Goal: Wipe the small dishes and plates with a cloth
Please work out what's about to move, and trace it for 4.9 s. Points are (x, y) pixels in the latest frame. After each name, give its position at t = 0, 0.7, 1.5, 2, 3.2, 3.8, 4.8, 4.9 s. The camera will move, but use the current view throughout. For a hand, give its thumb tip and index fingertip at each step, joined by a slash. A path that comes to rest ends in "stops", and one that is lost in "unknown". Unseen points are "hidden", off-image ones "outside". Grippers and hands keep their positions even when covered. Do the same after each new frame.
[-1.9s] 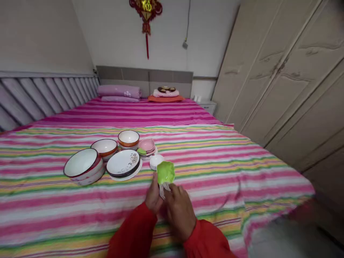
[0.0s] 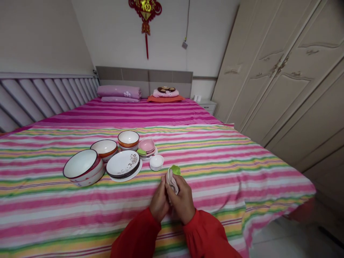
green and white leaf-shaped dish: (174, 174) (170, 182) (170, 188) hidden (171, 178) (159, 181) (167, 181) (171, 181)
pale wiping cloth: (171, 181) (182, 182) (170, 175) (171, 190) (180, 201) (179, 194) (179, 218) (183, 215)
left hand: (164, 176)/(172, 170) (163, 180)/(165, 171) (172, 183)/(174, 181) unknown
right hand: (168, 183)/(167, 176) (181, 183)/(180, 174) (177, 181)/(167, 174) (174, 201)/(166, 198) (177, 184)/(178, 178) (180, 185)/(179, 180) (175, 192)/(175, 202) (178, 191)/(179, 198)

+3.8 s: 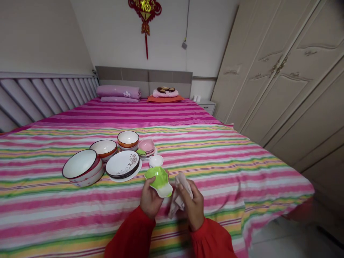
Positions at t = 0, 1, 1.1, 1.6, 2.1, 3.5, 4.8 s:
green and white leaf-shaped dish: (159, 181) (167, 181) (171, 181) (211, 158) stops
pale wiping cloth: (178, 194) (179, 218) (183, 215) (216, 185) (208, 184) (171, 194) (166, 177)
small round white dish: (156, 161) (156, 161) (156, 161) (156, 161) (156, 161) (162, 177) (164, 181)
left hand: (156, 176)/(160, 168) (166, 179)/(169, 169) (168, 178)/(169, 169) (160, 181)/(161, 178) (161, 181)/(161, 179) (154, 175)/(165, 170) (158, 175)/(165, 171)
right hand: (180, 185)/(179, 180) (175, 192)/(174, 202) (178, 191)/(179, 198) (214, 164)/(217, 169) (206, 168)/(205, 172) (166, 177)/(171, 183) (170, 181)/(164, 176)

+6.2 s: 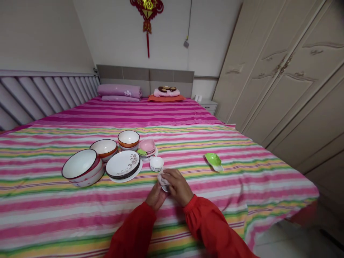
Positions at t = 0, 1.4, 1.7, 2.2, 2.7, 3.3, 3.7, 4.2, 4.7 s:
pale wiping cloth: (163, 181) (171, 182) (177, 192) (175, 175) (166, 176) (172, 184) (167, 173) (174, 182) (171, 176)
left hand: (160, 179)/(166, 172) (158, 179)/(166, 172) (165, 181)/(167, 173) (168, 183)/(169, 179) (168, 183)/(170, 178) (162, 180)/(162, 172) stops
right hand: (169, 181)/(160, 175) (167, 186)/(167, 182) (177, 177)/(177, 176) (176, 176)/(171, 169) (168, 185)/(160, 181) (174, 191)/(169, 179) (162, 183)/(159, 175) (180, 189)/(171, 182) (175, 181)/(168, 175)

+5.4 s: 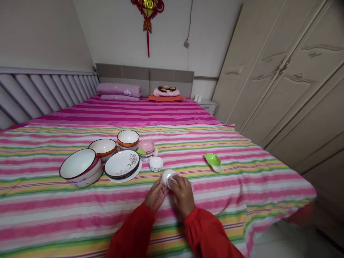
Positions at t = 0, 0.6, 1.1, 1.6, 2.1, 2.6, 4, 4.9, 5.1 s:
pale wiping cloth: (172, 181) (180, 187) (169, 184) (166, 180) (167, 185) (175, 182) (217, 173) (164, 171) (166, 171)
small round white dish: (168, 178) (170, 178) (166, 178) (165, 181) (165, 180) (164, 180) (213, 159) stops
left hand: (163, 180)/(164, 173) (163, 181)/(164, 172) (162, 180)/(164, 171) (162, 177)/(168, 172) (161, 180)/(165, 172) (158, 178)/(163, 170) (161, 177)/(169, 173) (160, 177)/(167, 180) (159, 176)/(166, 178)
right hand: (174, 186)/(167, 180) (176, 173)/(175, 175) (164, 185)/(164, 186) (167, 185)/(161, 181) (171, 187)/(164, 188) (173, 182)/(173, 181) (217, 163)/(217, 165) (160, 162)/(161, 165) (164, 163)/(165, 167)

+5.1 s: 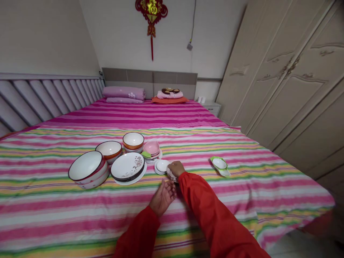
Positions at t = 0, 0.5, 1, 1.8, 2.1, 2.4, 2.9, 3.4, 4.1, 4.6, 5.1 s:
pale wiping cloth: (171, 173) (182, 198) (176, 185) (173, 182) (173, 184) (172, 190) (171, 190) (173, 191) (188, 191) (173, 179) (179, 178)
small round white dish: (163, 166) (170, 182) (172, 185) (171, 187) (171, 184) (170, 183) (170, 183) (170, 183) (176, 181) (173, 182) (174, 183)
left hand: (164, 179)/(172, 182) (162, 178)/(171, 173) (169, 185)/(170, 172) (165, 182)/(172, 175) (165, 184)/(169, 174) (164, 183)/(172, 176) (163, 183)/(172, 177) (163, 182)/(171, 175) (170, 184)/(171, 176) (172, 186)/(174, 182) (171, 184)/(172, 182)
right hand: (169, 166)/(170, 170) (174, 181)/(178, 189) (176, 179)/(179, 178) (176, 186)/(169, 182) (174, 188)/(171, 188) (175, 195)/(165, 190) (174, 195)/(165, 192) (173, 195)/(168, 194) (185, 176)/(184, 178) (174, 181)/(169, 177) (177, 175)/(173, 170)

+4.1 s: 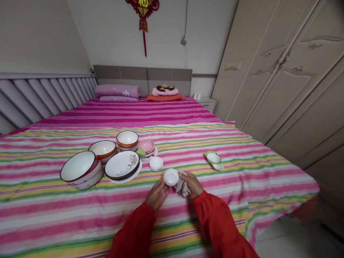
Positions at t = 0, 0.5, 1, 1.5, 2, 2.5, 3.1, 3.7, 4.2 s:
pale wiping cloth: (182, 186) (168, 175) (173, 174) (172, 186) (170, 173) (173, 175) (176, 175) (174, 190) (174, 193)
right hand: (179, 172)/(179, 174) (169, 177)/(164, 173) (172, 172)/(168, 167) (171, 192)/(167, 181) (171, 178)/(166, 169) (176, 181)/(170, 171) (173, 168)/(172, 172) (169, 179)/(169, 181) (174, 186)/(171, 188)

